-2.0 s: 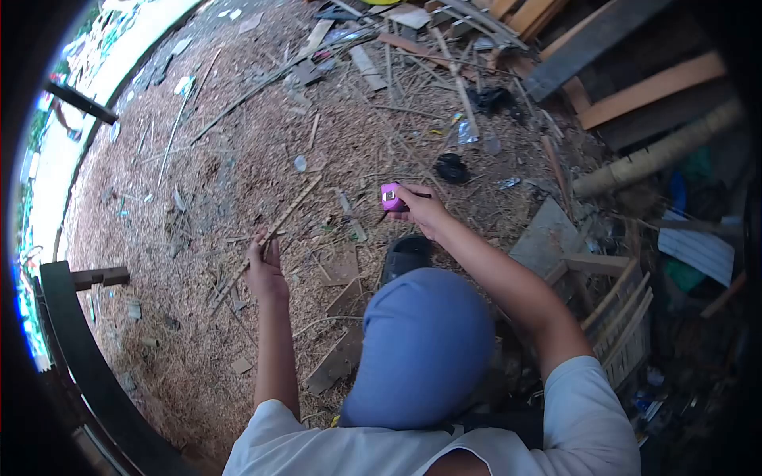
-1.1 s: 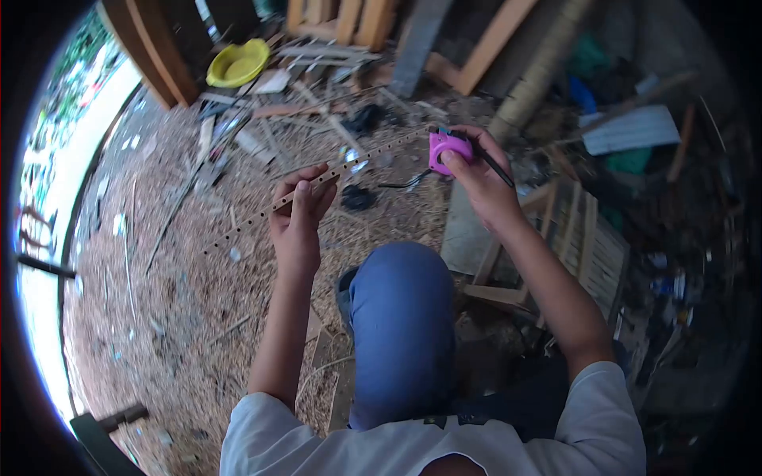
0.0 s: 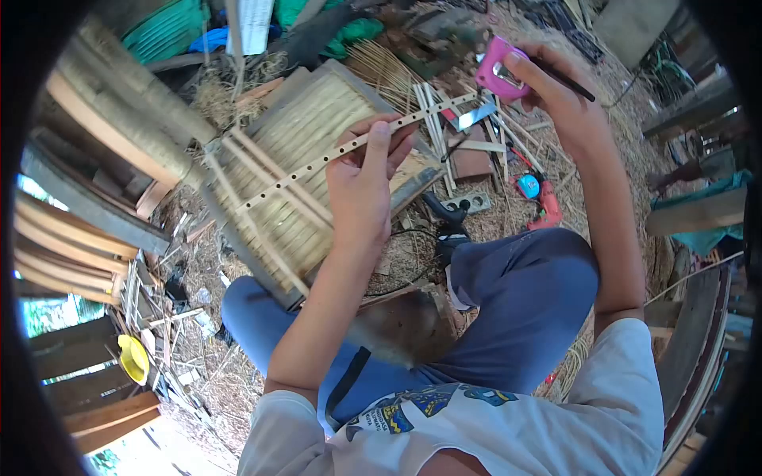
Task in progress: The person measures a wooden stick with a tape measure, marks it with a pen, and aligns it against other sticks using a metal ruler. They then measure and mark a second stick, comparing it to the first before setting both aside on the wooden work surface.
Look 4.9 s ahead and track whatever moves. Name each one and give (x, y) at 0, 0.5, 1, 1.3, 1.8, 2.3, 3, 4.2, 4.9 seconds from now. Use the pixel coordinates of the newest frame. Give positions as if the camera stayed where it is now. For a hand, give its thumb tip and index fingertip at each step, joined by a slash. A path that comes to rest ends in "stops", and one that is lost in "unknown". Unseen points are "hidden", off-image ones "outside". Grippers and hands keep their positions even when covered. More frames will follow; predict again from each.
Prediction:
thin wooden stick with holes: (351, 146) (481, 162) (507, 177) (494, 170) (488, 171) (528, 128) (114, 365) (148, 342) (145, 360)
small purple tape measure: (505, 69) (551, 183) (567, 191) (591, 190) (591, 190) (591, 190) hidden hidden hidden
pink and blue tape measure: (527, 186) (527, 186) (527, 186) (527, 186) (525, 186) (576, 172) (145, 236) (172, 298) (218, 257)
black pen: (560, 77) (564, 193) (572, 202) (538, 194) (528, 194) (591, 182) hidden (161, 297) (200, 250)
left hand: (377, 124)/(388, 117) (499, 161)/(497, 158) (511, 172)/(510, 174) (496, 165)/(494, 167) (488, 166)/(488, 167) (539, 123)/(536, 121) (108, 377)/(110, 356) (150, 334)/(156, 323) (128, 374)/(126, 360)
right hand: (513, 59)/(508, 57) (555, 180)/(552, 186) (568, 196)/(567, 199) (535, 187)/(539, 180) (524, 190)/(538, 179) (577, 171)/(585, 156) (102, 230)/(110, 248) (179, 318)/(137, 308) (206, 288)/(192, 267)

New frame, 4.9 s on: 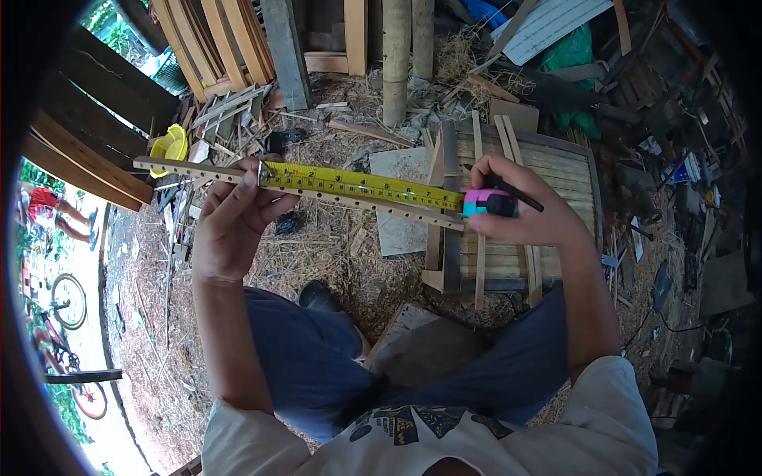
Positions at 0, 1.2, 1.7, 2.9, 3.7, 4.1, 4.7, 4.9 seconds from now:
thin wooden stick with holes: (292, 190) (274, 159) (282, 159) (293, 166) (322, 169) stops
pink and blue tape measure: (489, 203) (514, 170) (512, 180) stops
black pen: (518, 195) (536, 179) (530, 179) (528, 183) stops
left hand: (243, 177)/(259, 162) (249, 155)/(269, 146) (256, 154)/(275, 144) (270, 157)/(287, 150) stops
right hand: (479, 219)/(479, 189) (501, 160)/(505, 157) (499, 176)/(505, 174) (497, 181)/(504, 179) stops

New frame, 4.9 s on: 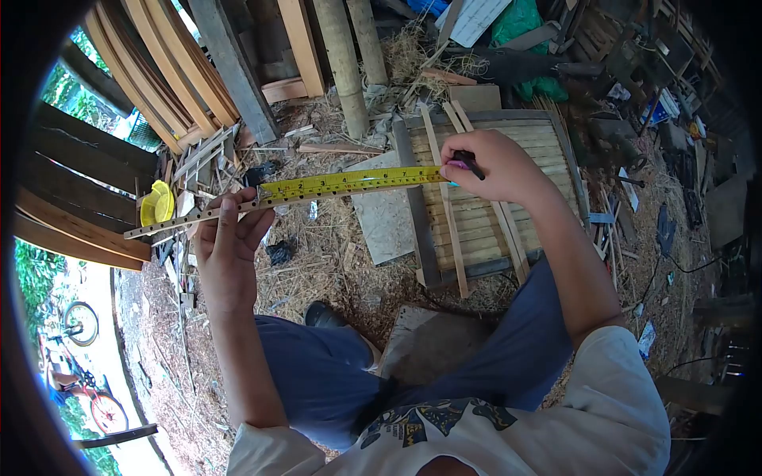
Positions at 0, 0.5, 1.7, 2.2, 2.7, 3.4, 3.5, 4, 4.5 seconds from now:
thin wooden stick with holes: (272, 202) (267, 204) (341, 225) (288, 230) (305, 233) (310, 238) stops
pink and blue tape measure: (458, 169) (460, 166) (484, 140) (485, 138) (489, 149) (489, 154) stops
black pen: (472, 165) (474, 162) (507, 137) (510, 144) (506, 153) (504, 158) stops
left hand: (223, 205)/(236, 193) (224, 203)/(238, 193) (335, 234)/(338, 215) (293, 232)/(288, 222) (316, 235)/(308, 227) (323, 239)/(315, 227) (324, 239)/(315, 227) (324, 241)/(314, 219) (327, 243)/(316, 217)
right hand: (447, 173)/(453, 167) (448, 170)/(455, 164) (470, 136)/(475, 134) (475, 136)/(479, 131) (482, 156)/(482, 147) (482, 160)/(481, 154) stops

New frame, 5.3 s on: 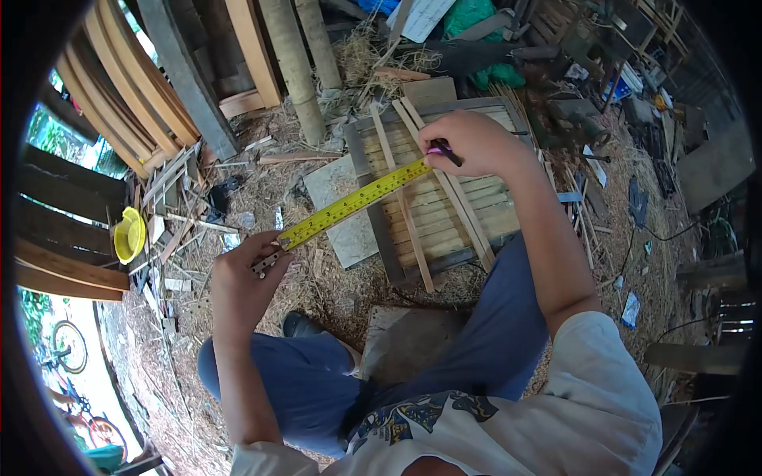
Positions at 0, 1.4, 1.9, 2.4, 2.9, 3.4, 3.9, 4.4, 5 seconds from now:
thin wooden stick with holes: (272, 259) (312, 223) (376, 209) (424, 179) (466, 201) (472, 192) (475, 189) stops
pink and blue tape measure: (439, 154) (501, 142) (559, 180) (503, 199) (507, 190) (513, 172) stops
black pen: (451, 155) (523, 146) (571, 173) (521, 195) (561, 220) (543, 218) (544, 211) stops
left hand: (286, 258)/(276, 234) (311, 232)/(301, 202) (368, 219)/(360, 201) (413, 192)/(409, 178) (456, 211)/(457, 192) (460, 209)/(464, 190) (465, 202)/(467, 185) stops
right hand: (432, 160)/(438, 153) (490, 148)/(495, 141) (550, 185)/(551, 176) (503, 186)/(511, 168) (527, 210)/(522, 192) (509, 212)/(528, 203) stops

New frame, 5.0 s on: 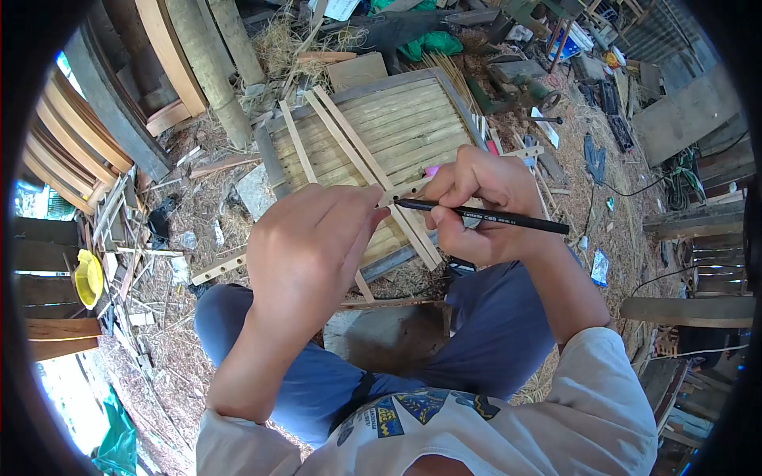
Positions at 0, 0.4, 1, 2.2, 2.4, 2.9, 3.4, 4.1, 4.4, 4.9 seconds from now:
thin wooden stick with holes: (387, 199) (388, 197) (390, 196) (391, 193) (391, 193) (390, 191) (390, 189) (292, 154) (364, 158) (484, 142)
black pen: (482, 215) (481, 213) (483, 212) (485, 208) (484, 207) (484, 204) (482, 201) (546, 143) (569, 161) (553, 185)
left hand: (374, 217)/(373, 198) (376, 216)/(374, 196) (376, 214)/(377, 195) (379, 212)/(378, 193) (378, 213)/(378, 190) (378, 208)/(377, 188) (376, 207)/(375, 187) (292, 163)/(288, 147) (349, 172)/(351, 154) (473, 152)/(472, 141)
right hand: (431, 220)/(458, 203) (432, 219)/(459, 202) (436, 218)/(462, 204) (437, 214)/(463, 202) (437, 215)/(463, 201) (436, 213)/(463, 198) (436, 208)/(461, 195) (531, 104)/(500, 113) (549, 128)/(536, 133) (539, 173)/(533, 176)

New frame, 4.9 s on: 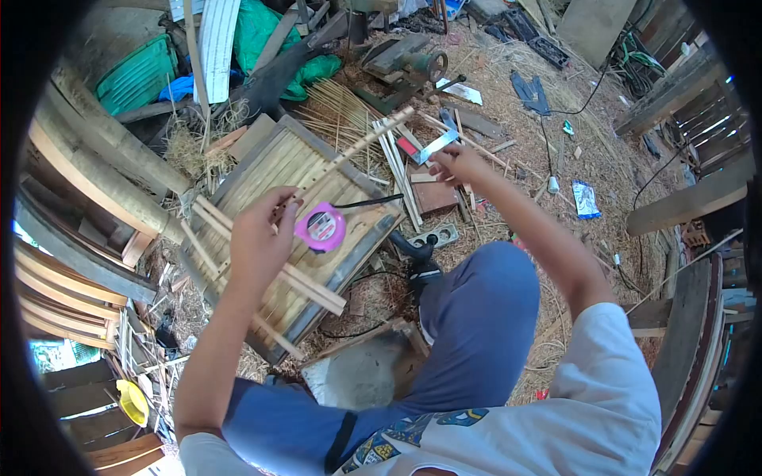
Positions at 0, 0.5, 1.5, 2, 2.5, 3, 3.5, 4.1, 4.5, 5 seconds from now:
thin wooden stick with holes: (304, 187) (308, 170) (191, 300) (161, 343) (181, 305) (164, 289) (171, 280) (171, 271) (172, 281) (178, 285)
black pen: (456, 158) (424, 156) (573, 58) (99, 413) (207, 340) (199, 271) (197, 206) (204, 244) (202, 259) (208, 268)
metal try square with red handle: (433, 146) (437, 147) (512, 51) (112, 105) (188, 298) (183, 295) (193, 184) (174, 259) (166, 264) (169, 264)
left hand: (293, 206)/(293, 194) (298, 181)/(300, 171) (184, 318)/(187, 299) (159, 367)/(177, 355) (151, 321)/(186, 333) (147, 306)/(179, 328) (162, 312)/(179, 301) (154, 299)/(177, 318) (162, 308)/(177, 317) (168, 313)/(182, 323)
right hand: (432, 156)/(431, 161) (420, 158)/(417, 163) (555, 29)/(536, 32) (79, 379)/(59, 351) (221, 345)/(198, 356) (227, 291)/(177, 298) (219, 240)/(165, 223) (223, 267)/(174, 278) (214, 273)/(171, 292) (224, 284)/(176, 298)

